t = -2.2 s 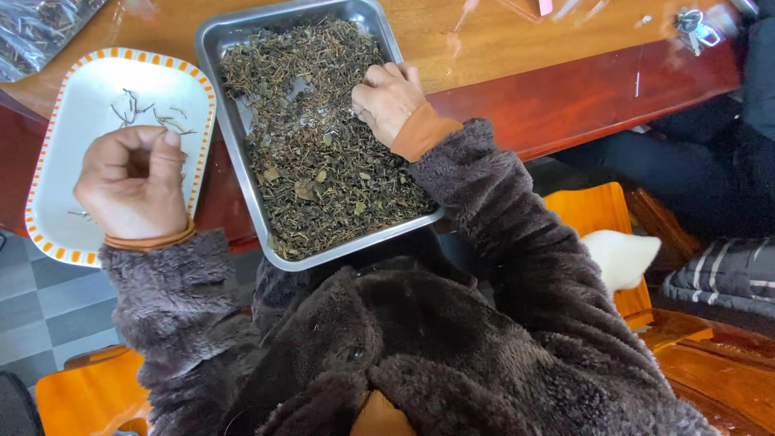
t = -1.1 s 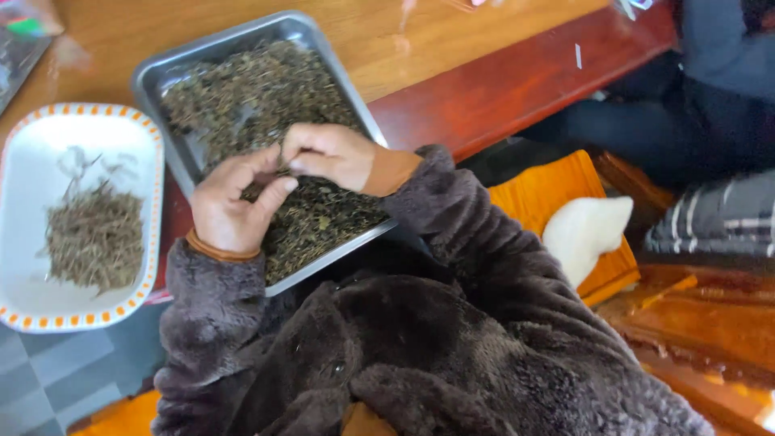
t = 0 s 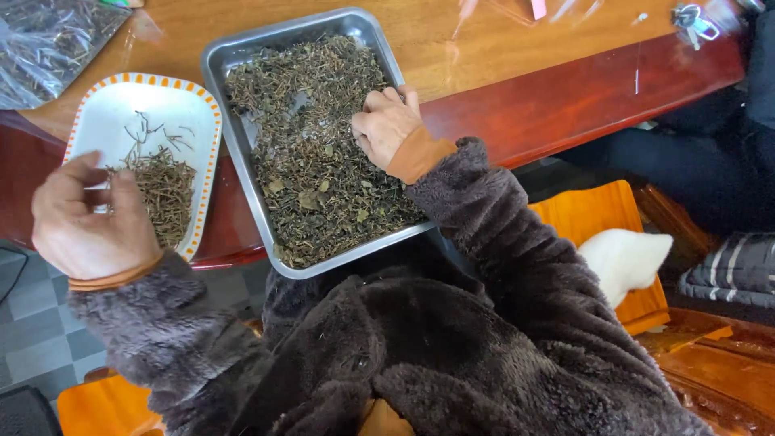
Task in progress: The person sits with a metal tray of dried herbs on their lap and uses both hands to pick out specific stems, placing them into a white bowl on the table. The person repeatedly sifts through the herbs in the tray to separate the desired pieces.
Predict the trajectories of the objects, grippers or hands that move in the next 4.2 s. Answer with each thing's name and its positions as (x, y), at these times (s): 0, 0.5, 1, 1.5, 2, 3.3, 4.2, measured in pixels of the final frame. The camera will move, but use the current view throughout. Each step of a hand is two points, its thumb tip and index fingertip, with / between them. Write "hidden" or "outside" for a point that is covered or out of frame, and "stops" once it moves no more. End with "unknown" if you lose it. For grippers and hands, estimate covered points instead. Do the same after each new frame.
thin dried herb stem: hidden (368, 125) (339, 159) (151, 193) hidden hidden hidden
left hand: (127, 177)/(102, 160) (269, 161)/(263, 151) (340, 157)/(337, 157) (178, 151)/(171, 149) (122, 165)/(88, 151) (117, 168)/(107, 162) (243, 159)/(235, 149)
right hand: (363, 132)/(364, 141) (375, 121)/(370, 130) (341, 157)/(337, 143) (393, 117)/(385, 125) (396, 124)/(389, 135) (397, 126)/(398, 125) (350, 113)/(329, 116)

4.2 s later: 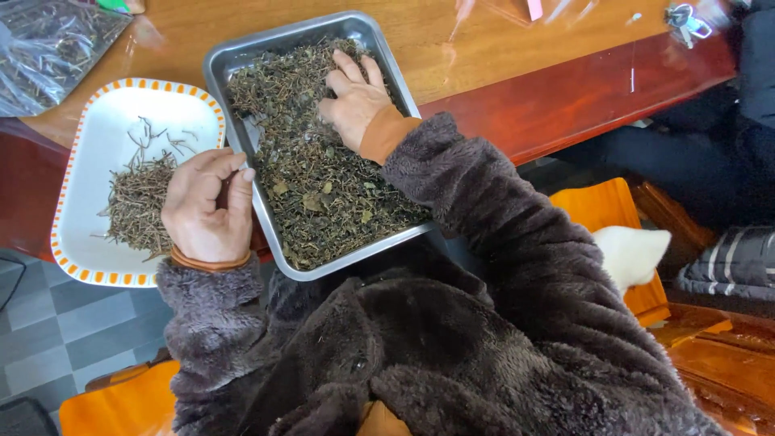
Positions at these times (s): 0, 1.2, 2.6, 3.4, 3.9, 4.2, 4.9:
left hand: (247, 166)/(239, 156) (316, 172)/(312, 159) (313, 151)/(308, 153) (327, 154)/(327, 139) (304, 166)/(308, 166) (118, 173)/(109, 174) (291, 213)/(265, 187)
right hand: (350, 118)/(329, 121) (336, 137)/(330, 126) (342, 143)/(337, 131) (349, 144)/(343, 127) (344, 158)/(344, 139) (401, 145)/(408, 123) (413, 165)/(420, 125)

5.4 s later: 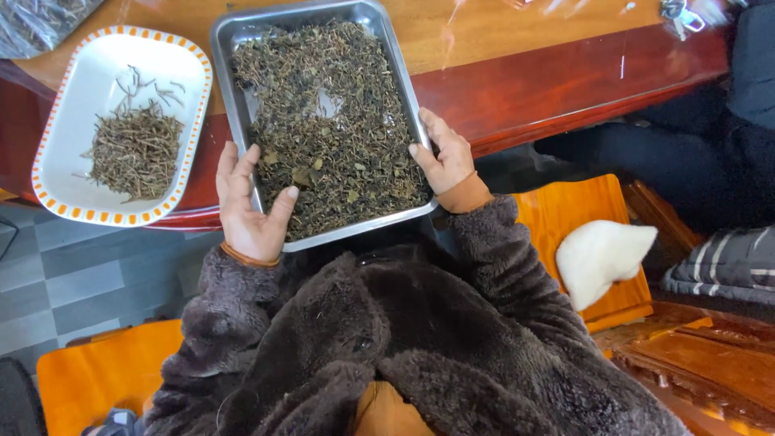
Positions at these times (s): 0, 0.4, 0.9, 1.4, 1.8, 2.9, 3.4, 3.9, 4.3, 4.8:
small dried herb sprig: hidden hidden hidden hidden hidden hidden hidden (296, 110) (311, 129) hidden
left hand: (294, 187)/(254, 148) (292, 183)/(256, 143) (307, 120)/(288, 106) (364, 116)/(371, 104) (358, 121)/(356, 116) (279, 104)/(280, 107) (288, 104)/(286, 109) (288, 102)/(297, 96) (307, 121)/(315, 118) (330, 149)/(332, 142)
right hand: (411, 147)/(419, 110) (431, 124)/(427, 99) (405, 97)/(406, 69) (404, 95)/(401, 71) (405, 97)/(402, 70) (359, 90)/(362, 98) (311, 140)/(313, 126) (345, 105)/(344, 109) (352, 129)/(342, 130) (372, 137)/(368, 125)

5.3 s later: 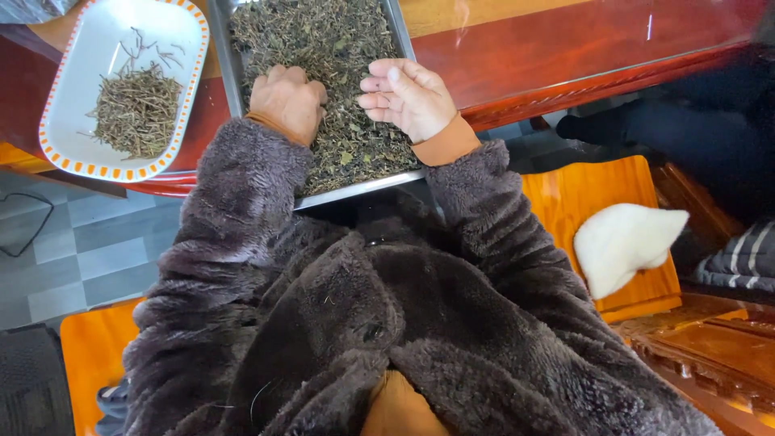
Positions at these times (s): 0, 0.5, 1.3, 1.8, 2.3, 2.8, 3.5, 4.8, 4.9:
short dried herb stem: hidden hidden (286, 72) (288, 67) (292, 68) (253, 63) (276, 85) hidden hidden
left hand: (319, 112)/(315, 100) (305, 86)/(305, 96) (290, 76)/(302, 69) (291, 73)/(301, 68) (294, 75)/(303, 70) (253, 71)/(267, 74) (282, 88)/(284, 83) (244, 51)/(260, 47) (176, 38)/(196, 24)
right hand: (389, 71)/(373, 71) (338, 111)/(348, 111) (331, 76)/(326, 83) (296, 95)/(295, 92) (296, 88)/(295, 89) (342, 76)/(365, 90) (320, 102)/(326, 106) (331, 50)/(297, 32) (356, 37)/(327, 25)

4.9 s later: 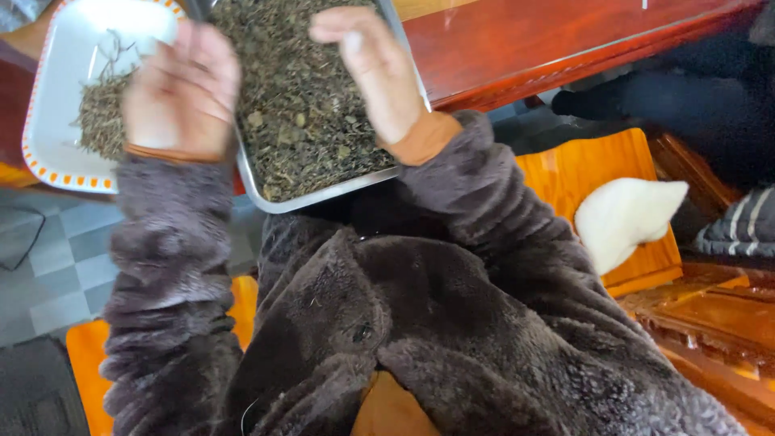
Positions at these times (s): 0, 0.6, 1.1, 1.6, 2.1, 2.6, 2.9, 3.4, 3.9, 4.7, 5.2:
left hand: (159, 48)/(179, 31) (120, 65)/(86, 46) (42, 145)/(4, 134) (112, 140)/(81, 121) (164, 106)/(159, 99) (90, 75)/(94, 78) (102, 74)/(91, 80) (275, 100)/(274, 86) (313, 116)/(323, 99) (301, 97)/(301, 106) (292, 108)/(294, 105)
right hand: (352, 40)/(319, 27) (351, 97)/(354, 102) (383, 99)/(384, 86) (396, 108)/(392, 87) (393, 110)/(390, 90) (398, 105)/(396, 83) (399, 99)/(398, 75) (357, 121)/(355, 112) (372, 111)/(368, 97) (380, 114)/(377, 118) (354, 118)/(355, 127)

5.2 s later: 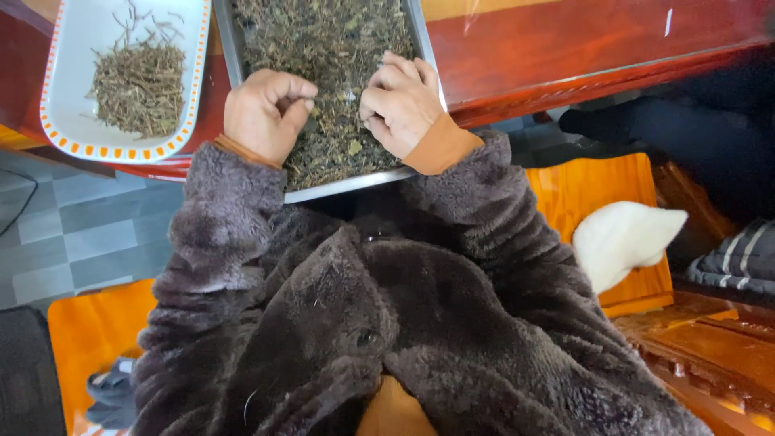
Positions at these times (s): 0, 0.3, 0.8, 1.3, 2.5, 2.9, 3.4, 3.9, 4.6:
thin dried herb stem: hidden hidden hidden (311, 101) (344, 101) (356, 96) hidden hidden hidden
left hand: (311, 99)/(313, 96) (320, 106)/(314, 109) (307, 99)/(305, 94) (319, 103)/(306, 106) (343, 101)/(338, 93) (319, 84)/(310, 51) (318, 82)/(313, 87) (297, 78)/(299, 85) (296, 80)/(299, 72)
right hand: (371, 116)/(371, 125) (367, 97)/(369, 100) (397, 119)/(400, 121) (396, 100)/(400, 112) (344, 103)/(357, 109) (351, 96)/(360, 105) (340, 116)/(344, 114) (370, 127)/(348, 115) (357, 91)/(354, 86)

